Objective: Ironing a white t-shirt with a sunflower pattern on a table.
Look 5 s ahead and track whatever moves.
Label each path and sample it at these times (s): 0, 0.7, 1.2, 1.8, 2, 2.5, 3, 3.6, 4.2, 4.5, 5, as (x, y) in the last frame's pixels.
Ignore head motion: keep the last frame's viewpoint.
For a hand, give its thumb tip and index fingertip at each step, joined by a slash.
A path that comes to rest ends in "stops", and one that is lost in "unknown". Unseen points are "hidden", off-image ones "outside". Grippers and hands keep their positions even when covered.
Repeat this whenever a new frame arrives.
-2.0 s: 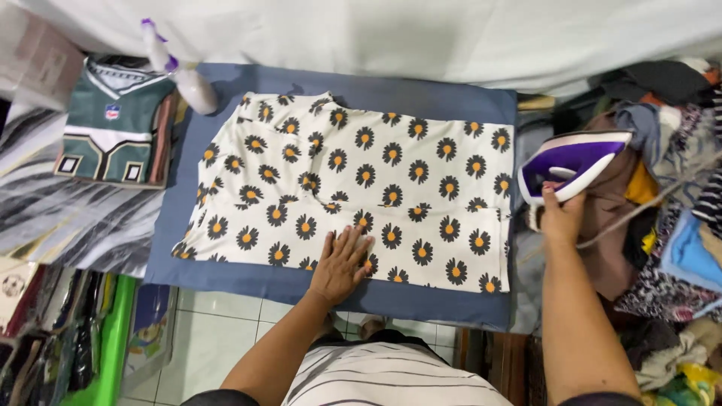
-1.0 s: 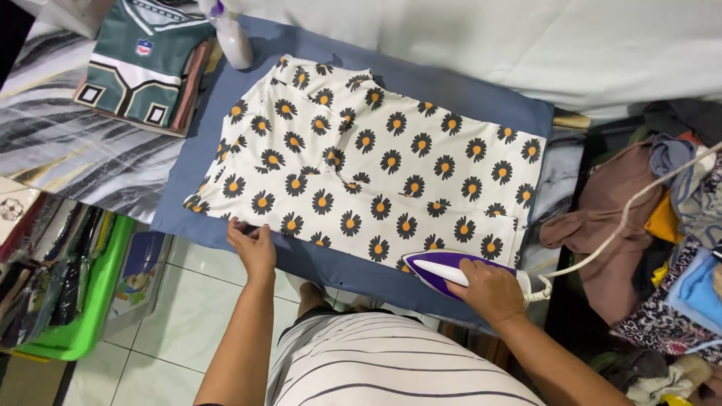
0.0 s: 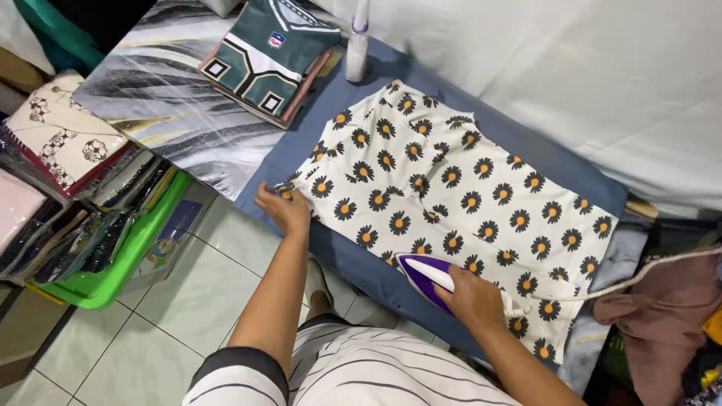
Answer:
purple and white iron: (443, 284) (439, 280) (382, 244) (350, 211) (343, 194) (302, 203) (334, 182) (355, 221) (403, 214) (405, 213) (436, 222)
white sunflower-pattern t-shirt: (449, 211) (454, 211) (458, 214) (460, 209) (460, 209) (468, 205) (460, 208) (449, 221) stops
left hand: (294, 189)/(264, 183) (314, 173)/(309, 169) (326, 161)/(325, 159) (289, 192)/(285, 190) (291, 206)/(286, 207) (291, 204)/(283, 201) (286, 207)/(279, 204) (297, 191)/(304, 176) (338, 204)/(343, 175) stops
right hand: (436, 287)/(453, 280) (434, 284)/(451, 277) (372, 249)/(391, 239) (346, 210)/(367, 201) (337, 187)/(359, 176) (301, 204)/(321, 193) (330, 176)/(353, 169) (353, 225)/(371, 210) (400, 212)/(421, 208) (403, 211)/(423, 206) (427, 216)/(444, 217)

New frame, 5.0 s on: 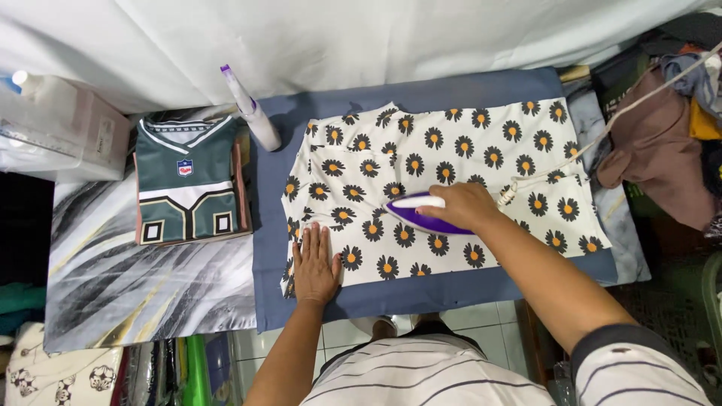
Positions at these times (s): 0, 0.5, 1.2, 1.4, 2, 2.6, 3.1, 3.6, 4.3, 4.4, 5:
purple and white iron: (431, 212) (454, 261) (533, 257) (531, 258) (474, 215) (545, 210) (569, 247) (580, 207) (569, 149) (558, 124) (552, 113)
left hand: (337, 253)/(323, 227) (337, 254)/(322, 227) (399, 248)/(379, 223) (399, 250)/(379, 226) (401, 251)/(382, 226) (403, 251)/(384, 225) (402, 249)/(383, 224) (400, 249)/(382, 224) (399, 252)/(381, 227) (398, 253)/(379, 226) (358, 236)/(332, 213)
right hand: (421, 212)/(433, 201) (445, 269)/(458, 259) (530, 268)/(536, 255) (527, 261)/(536, 248) (465, 211)/(478, 205) (547, 202)/(558, 198) (573, 246)/(582, 240) (590, 188)/(595, 190) (590, 148)/(605, 139) (580, 129)/(598, 124) (555, 134)/(568, 126)

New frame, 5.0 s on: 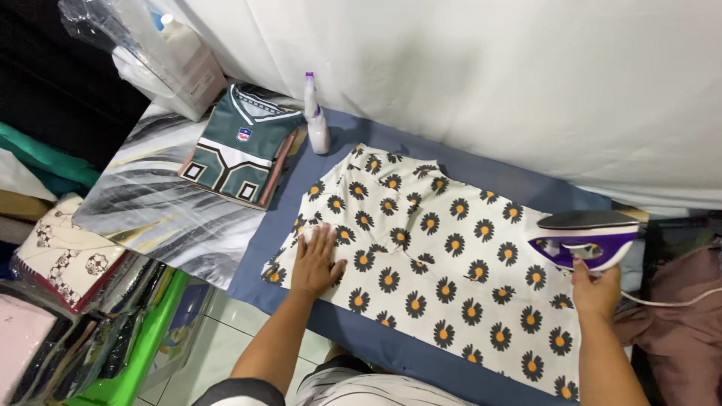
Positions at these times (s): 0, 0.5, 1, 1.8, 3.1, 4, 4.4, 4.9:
purple and white iron: (584, 240) (562, 244) (562, 244) (562, 244) (562, 244) (562, 244) (571, 243) (356, 294)
white sunflower-pattern t-shirt: (431, 262) (431, 262) (429, 262) (429, 272) (422, 270) (410, 266) (410, 266) (425, 265)
left hand: (345, 260)/(333, 229) (343, 271)/(348, 241) (339, 249)/(345, 242) (322, 236)/(323, 241) (310, 237)/(311, 234) (375, 280)/(368, 249) (317, 272)/(298, 257) (300, 276)/(294, 275)
right hand: (575, 260)/(593, 260) (362, 246)/(356, 228) (384, 214)/(393, 200) (367, 285)/(378, 292) (394, 282)/(394, 283) (546, 277)/(580, 278) (581, 248)/(600, 242) (356, 274)/(374, 267)

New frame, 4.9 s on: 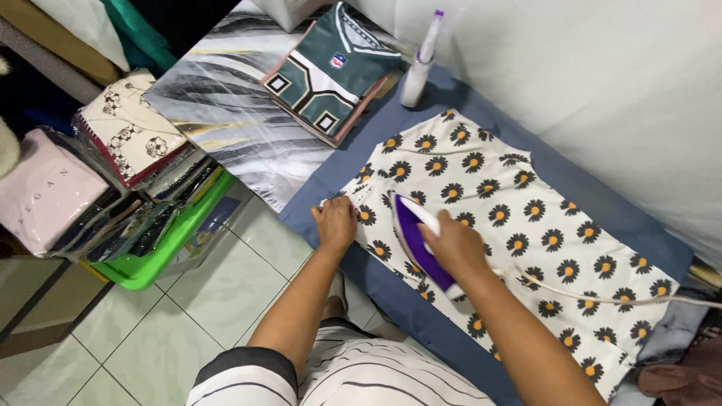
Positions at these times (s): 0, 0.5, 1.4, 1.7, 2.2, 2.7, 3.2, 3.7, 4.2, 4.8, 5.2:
purple and white iron: (425, 242) (393, 210) (366, 210) (344, 212) (348, 206) (437, 178) (450, 171) (455, 166) (445, 126) (438, 112) (430, 137)
white sunflower-pattern t-shirt: (496, 242) (496, 236) (478, 239) (480, 245) (483, 250) (490, 236) (509, 236) (518, 224) (501, 222) (496, 229) (493, 251)
left hand: (354, 211)/(348, 208) (347, 216)/(345, 209) (333, 214)/(329, 215) (332, 216)/(329, 217) (332, 217)/(329, 220) (356, 175)/(351, 174) (436, 128)/(438, 116) (437, 107)/(438, 103) (393, 139)/(388, 135) (383, 147)/(377, 138) (385, 152)/(379, 142)
right hand: (420, 226)/(438, 227) (396, 200)/(416, 206) (377, 203)/(397, 202) (355, 210)/(376, 211) (352, 209)/(373, 207) (434, 179)/(454, 178) (435, 182)/(453, 184) (437, 177)/(456, 182) (438, 134)/(457, 142) (434, 114)/(452, 120) (424, 140)/(441, 144)

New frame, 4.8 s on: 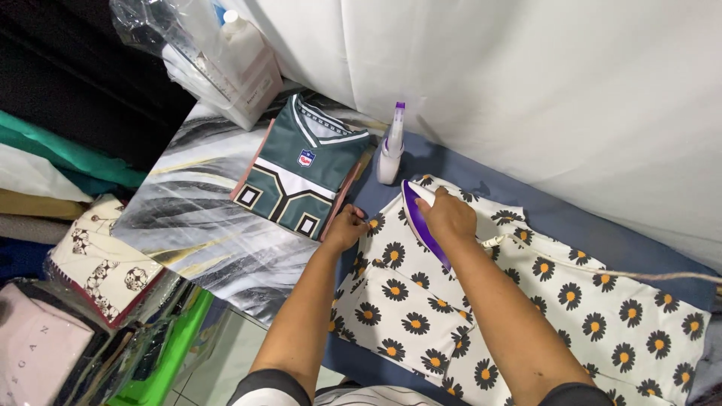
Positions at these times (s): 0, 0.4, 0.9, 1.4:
purple and white iron: (426, 220) (420, 245) (520, 287) (541, 319)
white sunflower-pattern t-shirt: (513, 307) (515, 325) (546, 345) (546, 345)
left hand: (371, 228)/(361, 219) (373, 229)/(364, 220) (401, 241)/(403, 224) (459, 286)/(453, 250)
right hand: (418, 203)/(437, 201) (415, 234)/(433, 228) (520, 267)/(539, 280) (538, 298)/(553, 309)

